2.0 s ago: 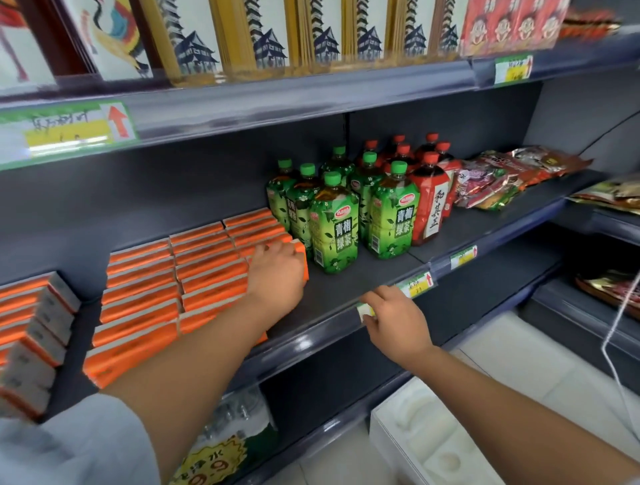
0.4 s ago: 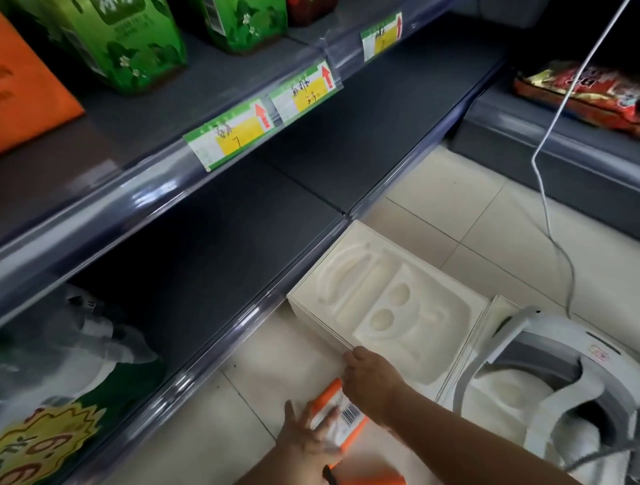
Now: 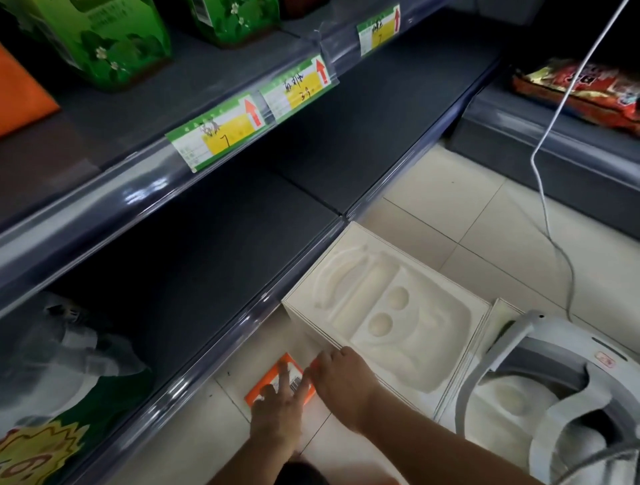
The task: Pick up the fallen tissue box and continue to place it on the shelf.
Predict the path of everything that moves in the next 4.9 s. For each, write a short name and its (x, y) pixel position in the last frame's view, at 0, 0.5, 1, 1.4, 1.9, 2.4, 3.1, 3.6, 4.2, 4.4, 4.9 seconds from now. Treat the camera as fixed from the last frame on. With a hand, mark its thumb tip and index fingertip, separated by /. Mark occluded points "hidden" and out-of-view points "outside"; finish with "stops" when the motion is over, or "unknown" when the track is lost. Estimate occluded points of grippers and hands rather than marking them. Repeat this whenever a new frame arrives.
orange tissue pack: (278, 384) (241, 442) (262, 456) (259, 453) (245, 398) outside hidden hidden outside outside hidden
orange tissue pack: hidden (299, 368) (298, 368) (287, 380) (243, 317) (98, 181) hidden hidden outside outside outside
left hand: (300, 419)/(304, 366) (264, 436)/(271, 392) (276, 447)/(269, 409) (261, 439)/(261, 421) (231, 427)/(224, 381) unknown
right hand: (344, 412)/(336, 400) (316, 391)/(300, 364) (309, 388)/(292, 362) (294, 391)/(287, 362) (266, 314)/(256, 277) (113, 130)/(198, 146) unknown

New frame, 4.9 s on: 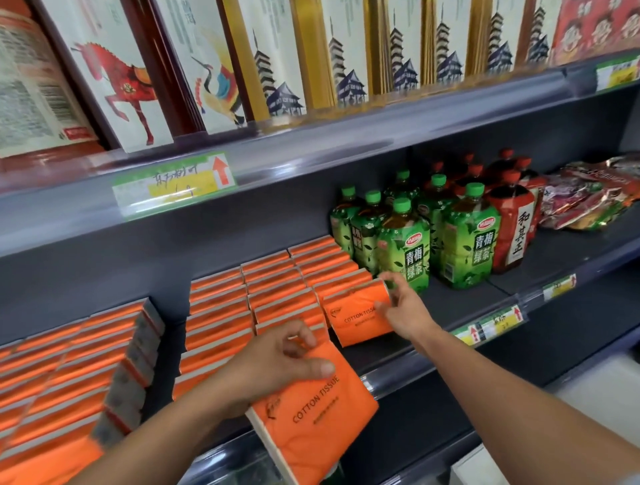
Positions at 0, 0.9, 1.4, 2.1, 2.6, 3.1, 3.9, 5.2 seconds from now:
orange tissue pack: (314, 412) (373, 315) (370, 325) (369, 318) (360, 317) stops
orange tissue pack: (358, 312) (353, 298) (350, 291) stops
left hand: (340, 368)/(320, 350) (386, 307)/(391, 281) (378, 327)/(385, 292) (376, 360)/(391, 322) outside/(482, 460) outside outside outside
right hand: (374, 305)/(371, 279) (404, 320)/(401, 301) (409, 328)/(405, 315) (455, 357)/(448, 342) outside/(539, 461) outside outside outside

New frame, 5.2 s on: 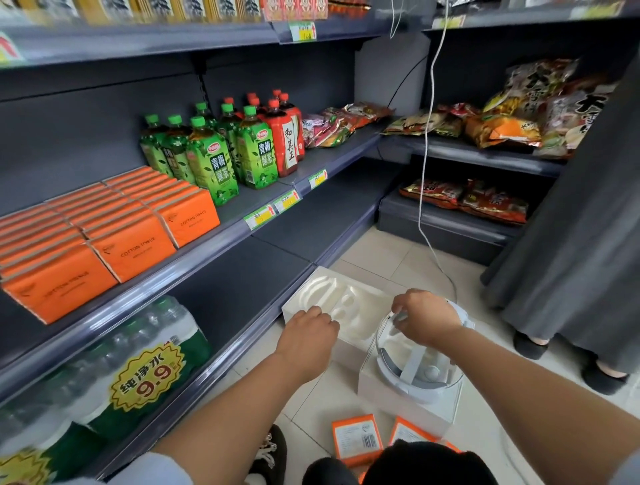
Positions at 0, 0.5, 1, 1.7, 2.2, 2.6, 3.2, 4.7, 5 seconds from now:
orange tissue pack: (357, 438) (357, 438) (357, 438) (357, 438) (357, 438) (362, 435) (339, 411) (186, 215) (163, 216)
orange tissue pack: hidden (383, 473) (383, 473) (383, 473) (371, 461) (362, 453) (350, 442) (208, 201) (179, 214)
left hand: (326, 337)/(329, 329) (329, 327)/(335, 325) (346, 346)/(352, 342) (361, 387)/(360, 379) (347, 417)/(347, 406) (362, 478)/(351, 457) (338, 413)/(335, 395) (187, 210)/(187, 210) (157, 209)/(157, 205)
right hand: (398, 318)/(391, 309) (421, 312)/(412, 301) (424, 330)/(415, 320) (395, 391)/(383, 382) (375, 439)/(379, 437) unknown

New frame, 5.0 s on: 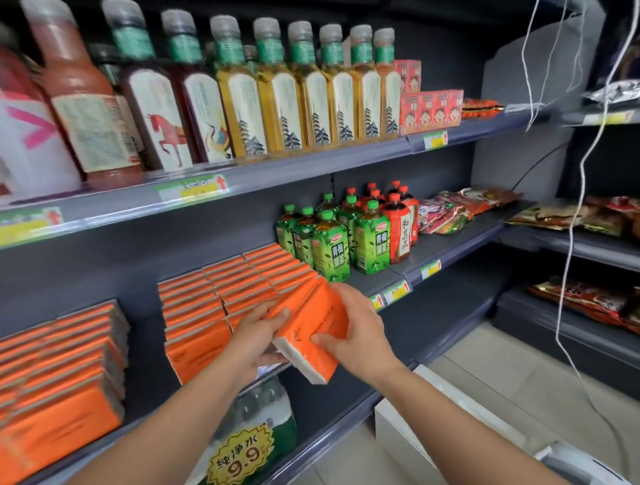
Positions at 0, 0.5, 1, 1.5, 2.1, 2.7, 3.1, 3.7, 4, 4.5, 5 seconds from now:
orange tissue pack: (290, 307) (281, 307) (263, 319) (249, 331) (255, 332) (265, 333) (265, 333) (271, 329) (271, 328) (271, 329) (270, 322)
orange tissue pack: (315, 331) (326, 331) (329, 319) (308, 305) (312, 302) stops
left hand: (290, 309)/(289, 301) (268, 323)/(259, 303) (253, 323)/(247, 299) (236, 332)/(232, 306) (244, 331)/(240, 306) (255, 333)/(254, 306) (255, 332)/(253, 305) (261, 327)/(257, 306) (258, 322)/(254, 305) (252, 327)/(252, 311) (288, 352)/(291, 325)
right hand: (310, 338)/(326, 282) (330, 317)/(333, 293) (340, 310)/(341, 292) (320, 294)/(317, 280) (326, 290)/(319, 279) (322, 303)/(319, 278) (307, 307)/(317, 281) (326, 321)/(331, 285) (321, 341)/(324, 314) (314, 351)/(314, 325) (334, 371)/(331, 343)

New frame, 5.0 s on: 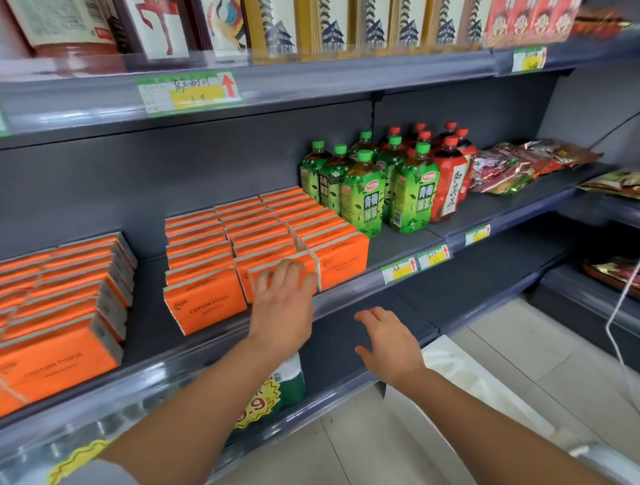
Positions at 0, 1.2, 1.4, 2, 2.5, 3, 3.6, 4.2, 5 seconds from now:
orange tissue pack: hidden outside outside outside outside outside (437, 477) (311, 446) (123, 413)
orange tissue pack: hidden outside outside outside outside outside outside (416, 424) (240, 335)
left hand: (304, 313)/(309, 284) outside outside outside outside outside (427, 441)/(390, 406) (318, 416)/(309, 368) (147, 398)/(138, 354)
right hand: (354, 340)/(354, 308) outside outside outside outside outside (471, 470)/(451, 444) (419, 368)/(421, 352) (295, 321)/(306, 302)

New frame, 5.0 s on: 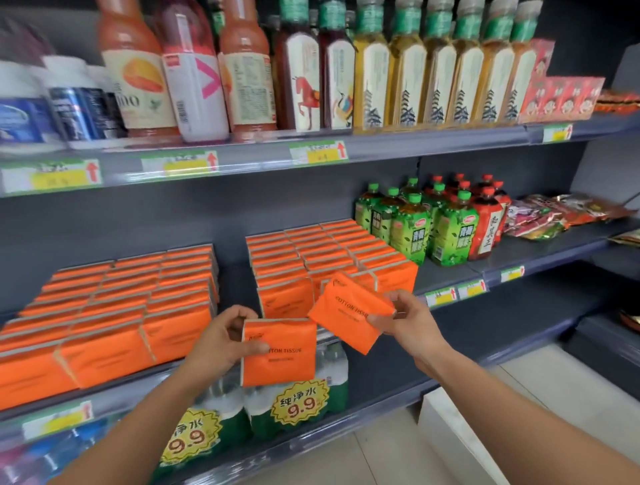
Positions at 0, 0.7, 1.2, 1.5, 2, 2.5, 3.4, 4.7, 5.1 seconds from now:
orange tissue pack: (279, 351) (206, 349) (210, 346) (214, 345) (215, 343) (224, 336) (196, 348) (174, 334) (174, 333)
orange tissue pack: (351, 312) (282, 308) (288, 306) stops
left hand: (276, 353)/(257, 328) (201, 355)/(190, 332) (207, 353)/(195, 331) (211, 353)/(199, 332) (211, 351)/(200, 327) (221, 344)/(209, 321) (195, 356)/(182, 332) (173, 338)/(157, 318) (166, 348)/(154, 326)
right hand: (368, 319)/(376, 306) (301, 304)/(297, 282) (314, 310)/(309, 291) (322, 312)/(314, 291) (310, 320)/(311, 293) (290, 304)/(297, 309) (268, 323)/(273, 331) (203, 322)/(214, 303) (205, 328)/(214, 306)

